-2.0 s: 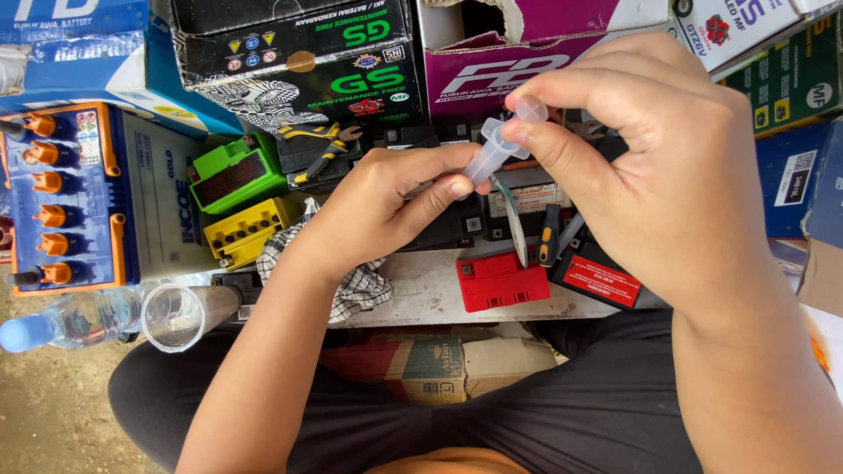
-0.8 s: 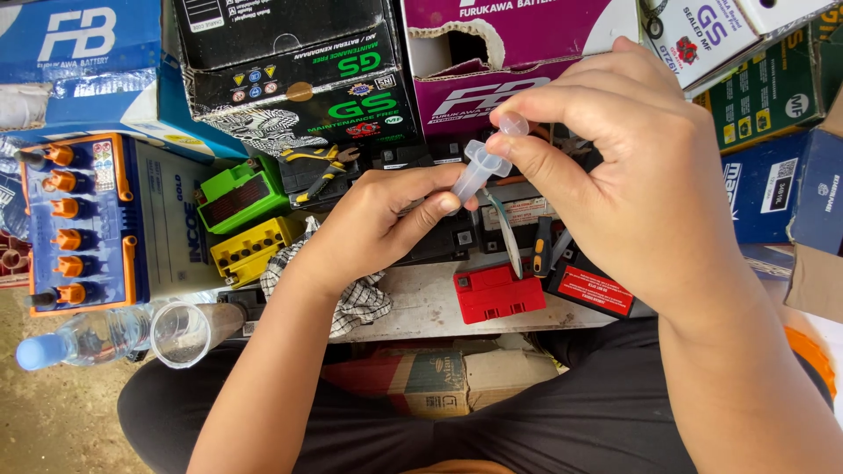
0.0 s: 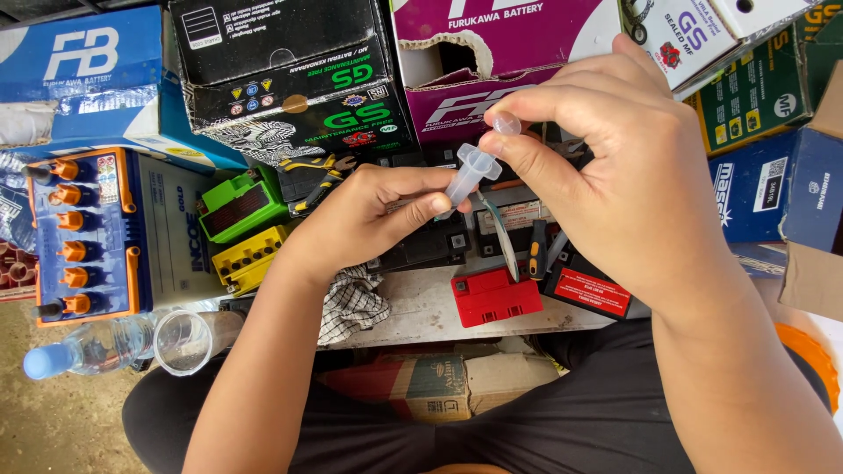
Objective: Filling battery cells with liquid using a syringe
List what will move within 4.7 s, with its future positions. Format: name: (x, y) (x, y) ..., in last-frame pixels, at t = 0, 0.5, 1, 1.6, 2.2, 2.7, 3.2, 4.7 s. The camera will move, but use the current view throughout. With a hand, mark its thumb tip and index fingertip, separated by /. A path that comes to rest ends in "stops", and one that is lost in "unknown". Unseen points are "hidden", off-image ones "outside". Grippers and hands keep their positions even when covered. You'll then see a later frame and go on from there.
right hand: (487, 147)/(501, 126) (493, 145)/(507, 124) (495, 144)/(510, 119) (501, 140)/(515, 119) (507, 139)/(522, 114) (508, 133)/(525, 112) (510, 135)/(526, 109) (513, 131)/(531, 107)

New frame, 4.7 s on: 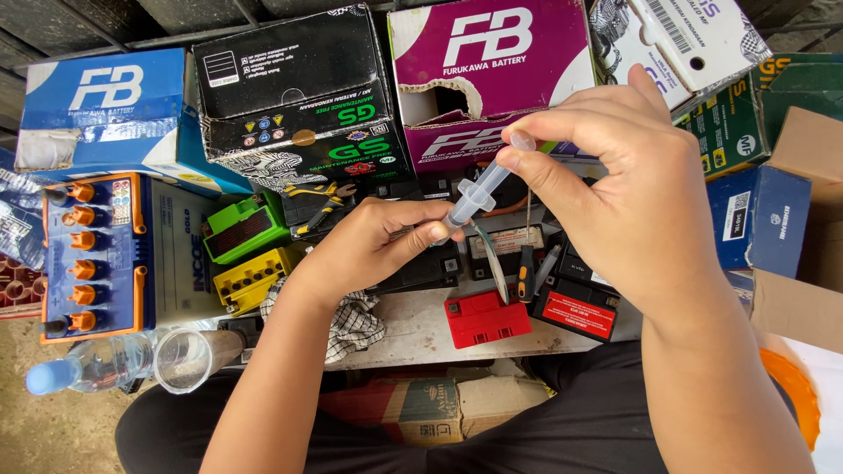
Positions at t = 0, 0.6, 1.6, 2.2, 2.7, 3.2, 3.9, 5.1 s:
right hand: (500, 165)/(516, 145) (503, 163)/(523, 140) (512, 161)/(529, 140) (514, 160)/(529, 135) (516, 159)/(533, 134) (519, 156)/(535, 131) (521, 154)/(540, 127) (524, 149)/(546, 124)

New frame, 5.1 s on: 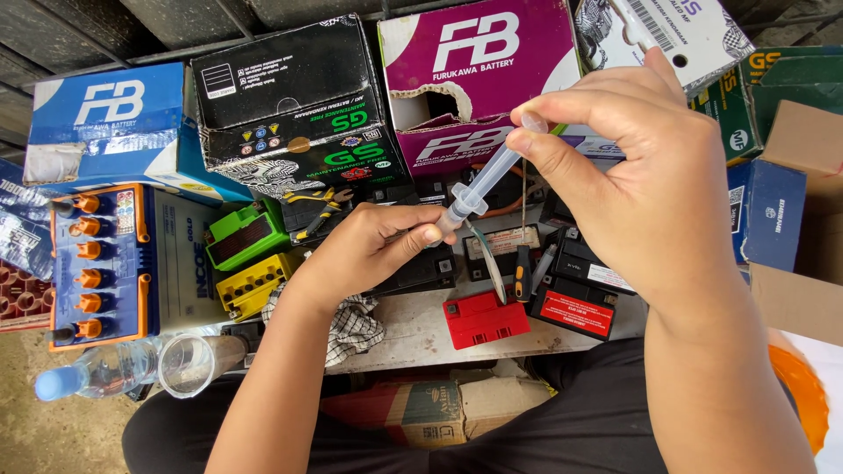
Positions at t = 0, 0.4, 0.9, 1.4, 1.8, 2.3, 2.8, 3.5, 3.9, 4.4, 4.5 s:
clear plastic syringe: (473, 195) (474, 195) (474, 196) (475, 195) (475, 194) (474, 194) (460, 190) (578, 308) (785, 465) outside outside
left hand: (438, 232)/(454, 223) (438, 233)/(455, 224) (439, 234)/(455, 225) (438, 234)/(454, 227) (438, 235)/(454, 228) (436, 233)/(451, 230) (429, 231)/(443, 225) (475, 286)/(500, 235) outside outside outside
right hand: (507, 148)/(527, 124) (508, 146)/(529, 123) (509, 146)/(531, 124) (512, 146)/(533, 123) (509, 147)/(530, 126) (511, 143)/(530, 122) (490, 205)/(503, 110) (547, 327)/(556, 291) (747, 447)/(814, 462) (805, 448)/outside (796, 440)/outside

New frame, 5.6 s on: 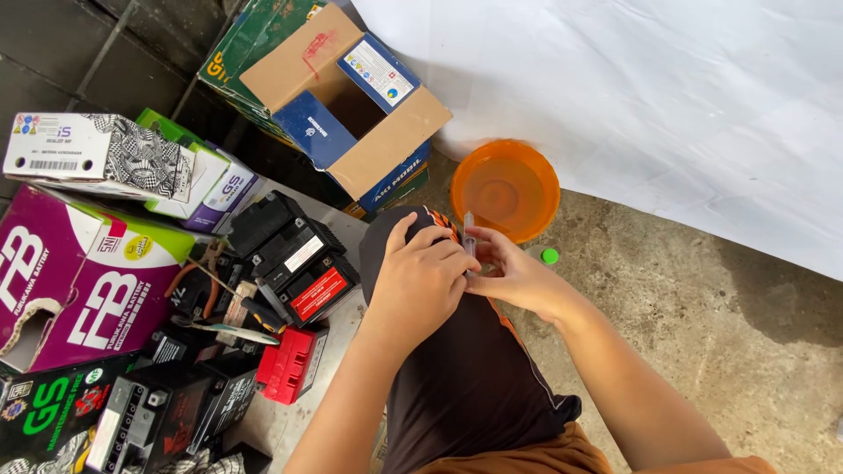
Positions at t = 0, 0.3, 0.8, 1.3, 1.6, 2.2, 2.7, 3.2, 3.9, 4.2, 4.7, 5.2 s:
clear plastic syringe: (469, 240) (472, 243) (474, 243) (476, 241) (482, 238) (488, 237) (475, 236) (475, 232) (476, 227) stops
left hand: (460, 269)/(470, 269) (464, 265)/(471, 267) (456, 266)/(469, 246) (454, 255)/(472, 228) (461, 255)/(480, 230) (468, 259)/(489, 237) (440, 254)/(439, 225) (443, 264)/(439, 237) (456, 250)/(441, 222) (460, 250)/(444, 222) (463, 249)/(447, 224) (464, 249)/(449, 228)
right hand: (457, 286)/(469, 232) (459, 283)/(474, 236) (456, 275)/(479, 225) (460, 272)/(477, 231) (466, 273)/(483, 226) (476, 261)/(488, 222) (459, 250)/(480, 220) (454, 241)/(480, 217) (450, 242)/(482, 215) (454, 240)/(483, 215) stops

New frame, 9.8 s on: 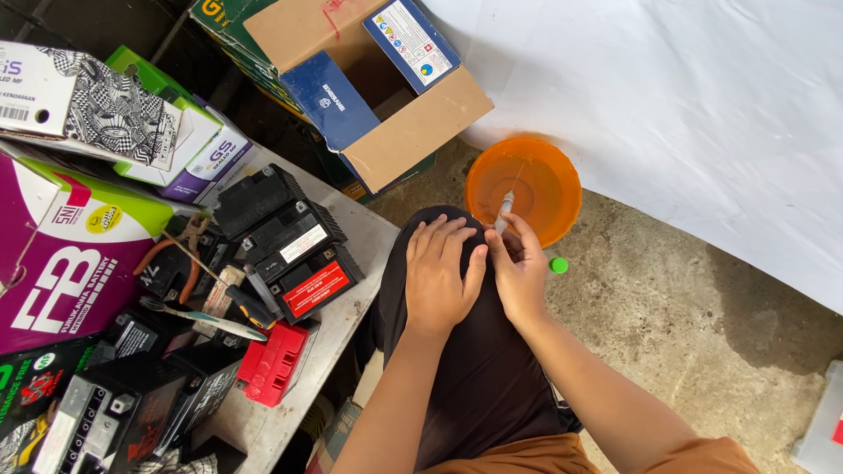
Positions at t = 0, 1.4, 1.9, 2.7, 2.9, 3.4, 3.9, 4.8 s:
clear plastic syringe: (503, 216) (503, 212) (502, 212) (505, 211) (506, 211) (506, 210) (515, 197) (129, 384)
left hand: (485, 248)/(473, 230) (488, 247)/(476, 231) (488, 248)/(475, 232) (491, 250)/(477, 233) (492, 249)/(478, 232) (494, 251)/(479, 234) (480, 322)/(463, 279) (197, 442)/(85, 437)
right hand: (485, 234)/(500, 213) (490, 232)/(499, 214) (492, 229)/(499, 213) (502, 226)/(505, 213) (505, 224)/(508, 212) (506, 220)/(510, 210) (515, 220)/(520, 200) (123, 365)/(99, 335)

